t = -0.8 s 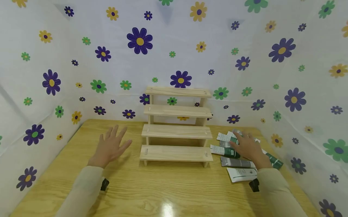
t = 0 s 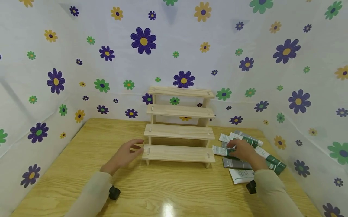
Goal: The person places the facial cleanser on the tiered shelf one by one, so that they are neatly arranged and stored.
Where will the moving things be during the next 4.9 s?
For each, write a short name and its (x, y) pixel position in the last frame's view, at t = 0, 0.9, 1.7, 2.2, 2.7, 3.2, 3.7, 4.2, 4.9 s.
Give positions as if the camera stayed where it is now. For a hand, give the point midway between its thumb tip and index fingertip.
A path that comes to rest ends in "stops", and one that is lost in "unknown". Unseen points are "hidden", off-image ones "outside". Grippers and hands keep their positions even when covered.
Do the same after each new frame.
white and green cleanser tube: (226, 153) (226, 152) (226, 150) (229, 140) (233, 127) (233, 114) (226, 105) (216, 95) (202, 86)
right hand: (227, 150) (227, 151) (226, 149) (231, 141) (234, 127) (234, 115) (228, 106) (218, 96) (204, 88)

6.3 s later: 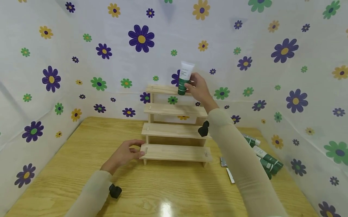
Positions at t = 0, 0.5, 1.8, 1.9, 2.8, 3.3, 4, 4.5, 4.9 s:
white and green cleanser tube: (184, 78) (177, 77) (170, 76) stops
right hand: (186, 81) (179, 79) (173, 78) (174, 78) (181, 81) (190, 87) (198, 92) (206, 97) (207, 102)

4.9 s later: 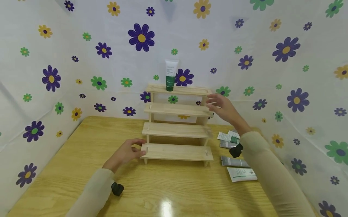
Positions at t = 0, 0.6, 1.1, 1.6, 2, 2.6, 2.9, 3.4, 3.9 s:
right hand: (208, 102) (212, 108) (217, 118) (224, 129) (228, 137) (234, 149) (236, 154) (237, 160) (236, 161)

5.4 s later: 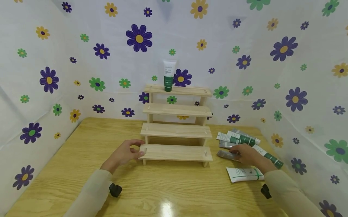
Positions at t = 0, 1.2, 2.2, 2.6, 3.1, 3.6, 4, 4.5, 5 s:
grey cleanser tube: (232, 157) (229, 126) (220, 109) (217, 101) (212, 95) (208, 85) (202, 78) (197, 72) (194, 72)
right hand: (231, 154) (230, 127) (221, 110) (218, 103) (213, 95) (208, 87) (204, 81) (199, 76) (196, 76)

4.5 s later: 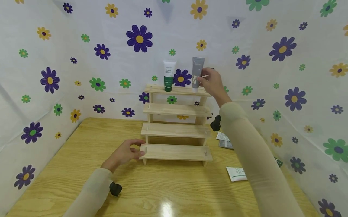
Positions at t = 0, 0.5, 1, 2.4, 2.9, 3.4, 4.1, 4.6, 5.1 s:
grey cleanser tube: (197, 72) (194, 73) (191, 76) stops
right hand: (199, 76) (196, 76) (193, 77) (192, 77) (193, 76) (193, 78) (191, 79) (195, 80) (204, 87)

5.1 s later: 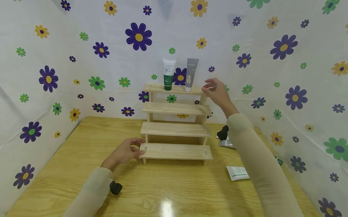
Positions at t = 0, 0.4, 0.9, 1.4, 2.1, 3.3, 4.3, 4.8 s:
grey cleanser tube: (228, 143) (228, 143) (228, 143) (228, 143) (228, 143) (234, 147) (233, 148) (231, 150)
right hand: (204, 86) (210, 94) (216, 105) (221, 117) (230, 133) (235, 143) (232, 146) (232, 149)

